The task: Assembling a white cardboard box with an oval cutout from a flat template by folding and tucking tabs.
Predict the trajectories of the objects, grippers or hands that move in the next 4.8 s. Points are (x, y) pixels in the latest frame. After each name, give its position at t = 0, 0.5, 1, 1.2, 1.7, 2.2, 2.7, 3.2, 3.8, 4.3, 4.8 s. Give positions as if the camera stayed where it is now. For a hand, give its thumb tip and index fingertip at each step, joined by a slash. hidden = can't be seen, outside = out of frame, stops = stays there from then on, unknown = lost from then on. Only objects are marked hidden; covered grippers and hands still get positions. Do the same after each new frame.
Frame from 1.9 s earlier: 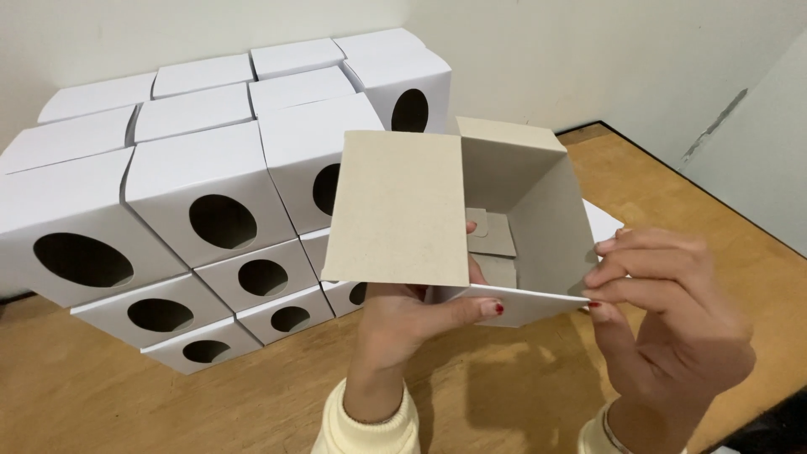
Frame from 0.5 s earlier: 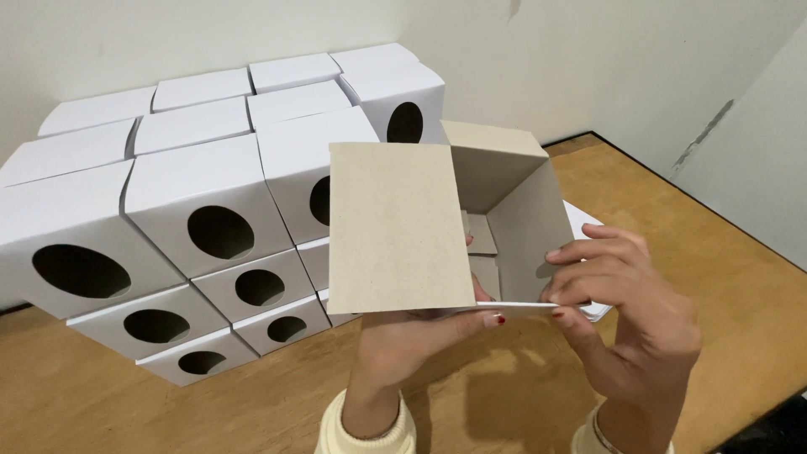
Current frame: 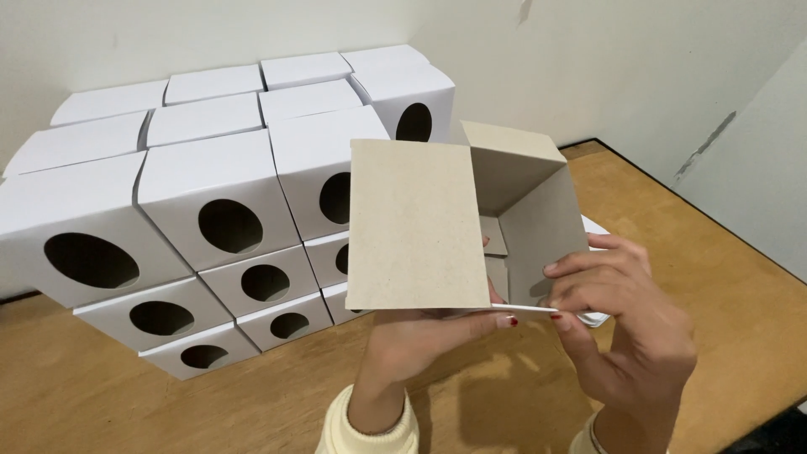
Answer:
white cardboard box with oval cutout: (492, 227) (494, 224) (494, 229) (497, 231) (493, 227) (507, 231) (515, 234) (508, 235) (498, 240) (515, 217) (527, 247)
left hand: (507, 318)/(503, 308) (511, 315)/(505, 297) (516, 317)/(513, 304) (517, 319)/(501, 254) (510, 311)/(495, 273) (521, 318)/(512, 301) (519, 310)/(501, 298) (464, 270)/(457, 265) (522, 286)/(511, 278) (516, 272)/(523, 270) (549, 338)/(471, 195)
right hand: (560, 303)/(564, 316) (556, 298)/(558, 313) (557, 301)/(560, 318) (546, 313)/(549, 316) (529, 302)/(527, 311) (531, 306)/(532, 317) (538, 308)/(534, 314) (522, 308)/(515, 320) (544, 292)/(542, 285) (550, 250)/(556, 230) (596, 266)/(567, 245)

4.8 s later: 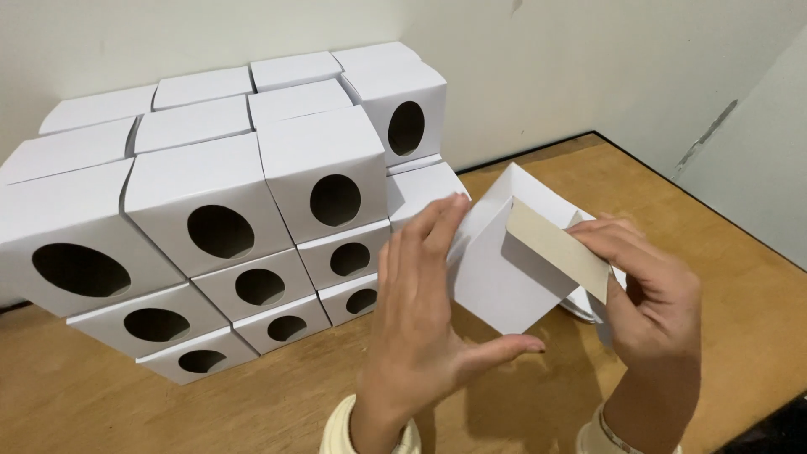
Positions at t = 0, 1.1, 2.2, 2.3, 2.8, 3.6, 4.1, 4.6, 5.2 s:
white cardboard box with oval cutout: (523, 250) (498, 228) (506, 245) (510, 249) (521, 254) (491, 234) (497, 233) (492, 234) (490, 235)
left hand: (547, 346)/(463, 199) (477, 295)/(465, 201) (484, 311)/(488, 229) (490, 309)/(491, 222) (499, 312)/(521, 232) (476, 305)/(442, 233) (485, 306)/(459, 234) (480, 303)/(459, 229) (469, 301)/(460, 234)
right hand: (595, 268)/(565, 246) (552, 242)/(543, 230) (504, 281)/(520, 236) (507, 293)/(522, 238) (514, 299)/(532, 240) (519, 290)/(500, 290) (518, 281)/(515, 298) (513, 273)/(511, 286) (507, 272)/(509, 286)

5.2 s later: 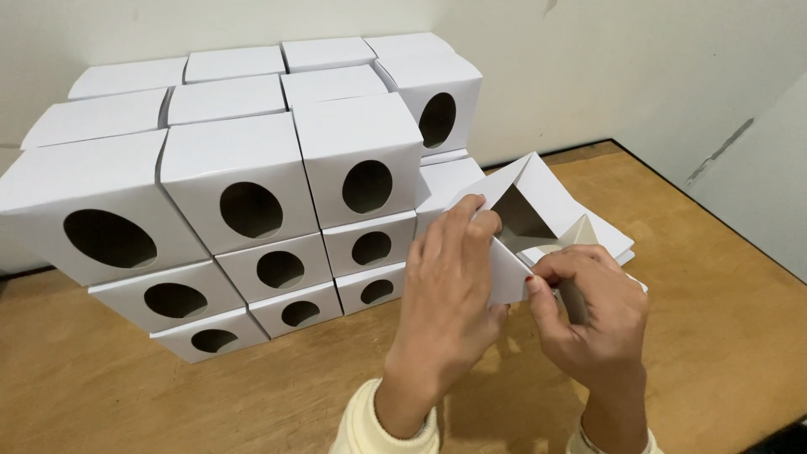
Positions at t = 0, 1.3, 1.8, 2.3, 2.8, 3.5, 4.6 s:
white cardboard box with oval cutout: (523, 235) (521, 234) (522, 243) (520, 250) (499, 245) (554, 318) (576, 337)
left hand: (494, 300)/(495, 231) (483, 284)/(509, 211) (517, 268)/(532, 211) (505, 291)/(556, 223) (469, 317)/(426, 188) (539, 355)/(478, 201) (556, 310)/(527, 323)
right hand: (538, 274)/(539, 287) (539, 273)/(533, 282) (539, 265)/(539, 266) (545, 260)/(543, 255) (626, 257)/(651, 220) (619, 243)/(636, 231) (618, 286)/(633, 285)

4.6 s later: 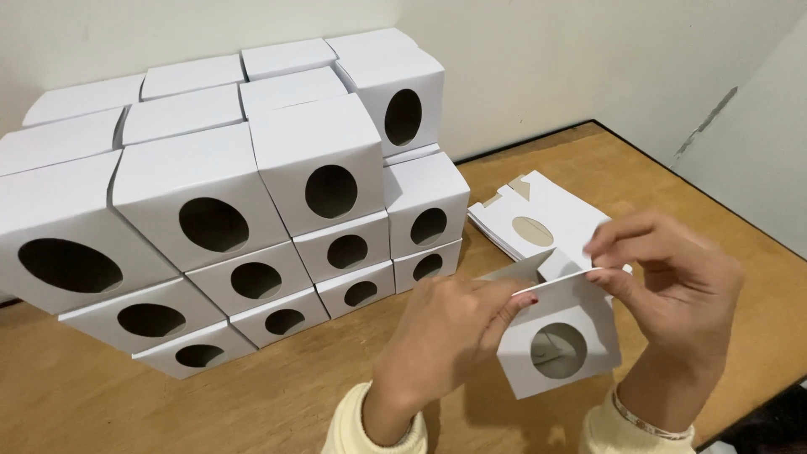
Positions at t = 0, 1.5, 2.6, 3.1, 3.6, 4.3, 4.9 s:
white cardboard box with oval cutout: (552, 322) (533, 319) (524, 297) (520, 282) (549, 311) (524, 235) (524, 171)
left hand: (530, 297)/(504, 311) (549, 412)/(532, 238) (538, 400)/(475, 209) (529, 362)/(451, 205) (472, 357)/(499, 252) (493, 228)/(460, 197) (477, 207)/(436, 181)
right hand: (591, 268)/(606, 266) (575, 350)/(564, 262) (564, 367)/(543, 317) (535, 364)/(506, 305) (608, 304)/(581, 190) (528, 248)/(548, 179) (514, 209)/(591, 157)

